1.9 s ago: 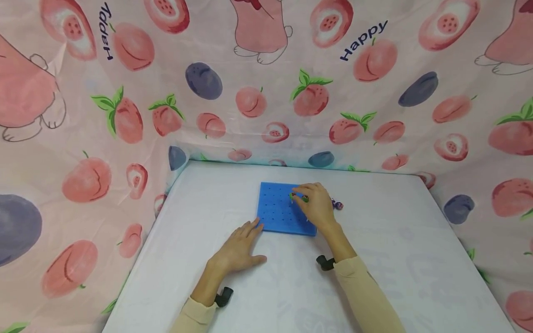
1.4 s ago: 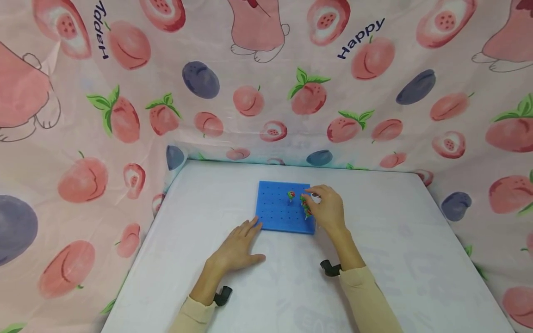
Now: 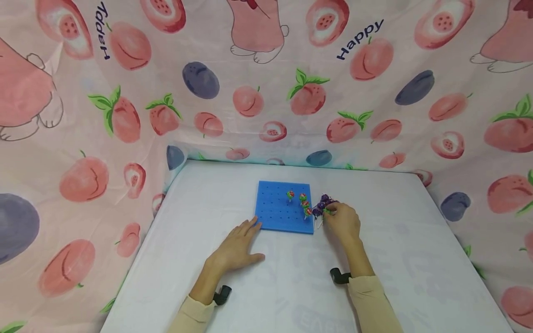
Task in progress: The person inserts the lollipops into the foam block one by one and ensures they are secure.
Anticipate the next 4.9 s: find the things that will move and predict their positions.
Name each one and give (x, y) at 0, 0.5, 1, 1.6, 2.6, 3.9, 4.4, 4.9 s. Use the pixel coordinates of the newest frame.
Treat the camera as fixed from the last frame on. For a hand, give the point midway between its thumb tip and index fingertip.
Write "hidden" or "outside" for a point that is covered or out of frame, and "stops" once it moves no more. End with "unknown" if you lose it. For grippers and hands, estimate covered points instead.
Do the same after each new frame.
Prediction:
green-wrapped lollipop: (327, 212) (328, 213) (329, 213) (331, 210) (330, 197) (301, 192) (295, 192) (292, 194)
right hand: (327, 210) (328, 212) (329, 213) (331, 209) (328, 195) (301, 191) (295, 191) (292, 193)

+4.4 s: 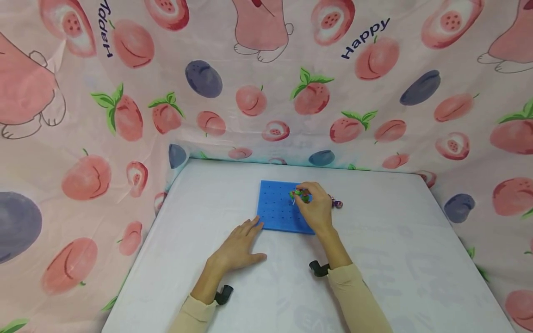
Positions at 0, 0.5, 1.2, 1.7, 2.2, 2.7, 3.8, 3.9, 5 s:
right hand: (297, 191) (294, 193) (292, 195) (292, 195) (291, 196) (291, 199) (292, 198) (292, 199) (321, 201)

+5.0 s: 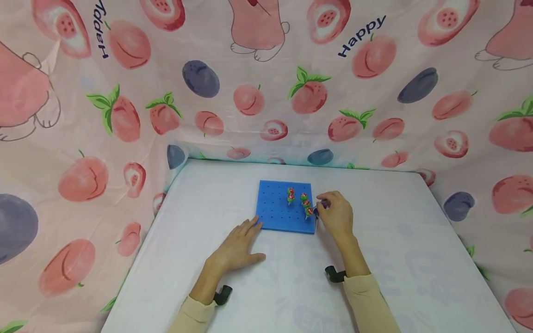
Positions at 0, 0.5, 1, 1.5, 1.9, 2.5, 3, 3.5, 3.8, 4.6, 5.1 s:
purple-wrapped lollipop: hidden (321, 209) (321, 210) (320, 212) (320, 214) (324, 210) (327, 202) (319, 195) (312, 194) (300, 196) (289, 199)
right hand: (319, 200) (319, 210) (318, 210) (318, 212) (319, 215) (322, 211) (324, 203) (317, 195) (309, 194) (299, 196) (289, 200)

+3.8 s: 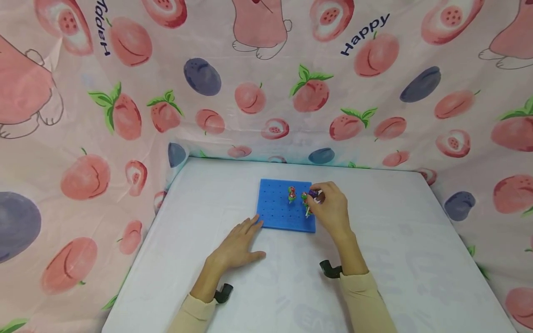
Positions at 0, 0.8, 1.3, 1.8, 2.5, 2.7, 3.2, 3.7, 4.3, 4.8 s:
purple-wrapped lollipop: (313, 193) (302, 195) (291, 198) (288, 199) (287, 200) (286, 201) stops
right hand: (310, 193) (300, 195) (290, 199) (288, 200) (285, 202) (284, 203) (281, 205) (281, 204) (282, 205) (290, 200)

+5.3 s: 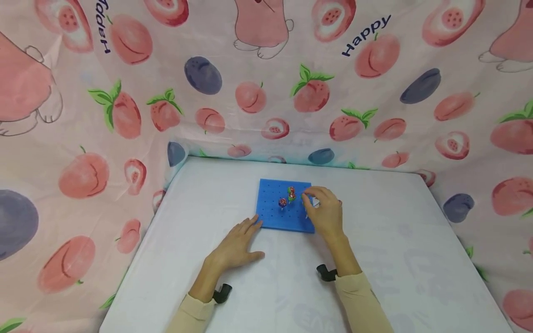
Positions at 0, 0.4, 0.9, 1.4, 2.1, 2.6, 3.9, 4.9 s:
purple-wrapped lollipop: hidden hidden hidden (323, 206) (324, 206) (329, 197) (296, 197) (292, 201)
right hand: (305, 194) (320, 195) (324, 201) (322, 205) (324, 208) (326, 195) (296, 198) (291, 203)

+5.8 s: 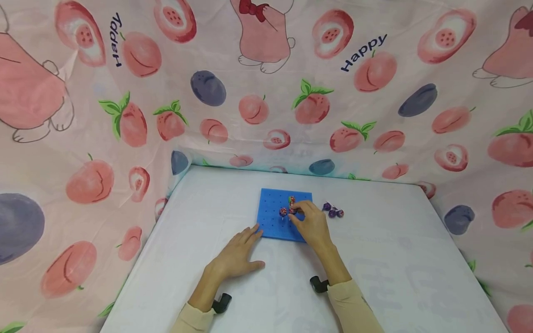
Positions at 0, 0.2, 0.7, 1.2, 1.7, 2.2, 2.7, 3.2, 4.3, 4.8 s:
right hand: (292, 212) (292, 212) (293, 211) (293, 212) (291, 215) (290, 216) (299, 208) (325, 204) (324, 207) (324, 209)

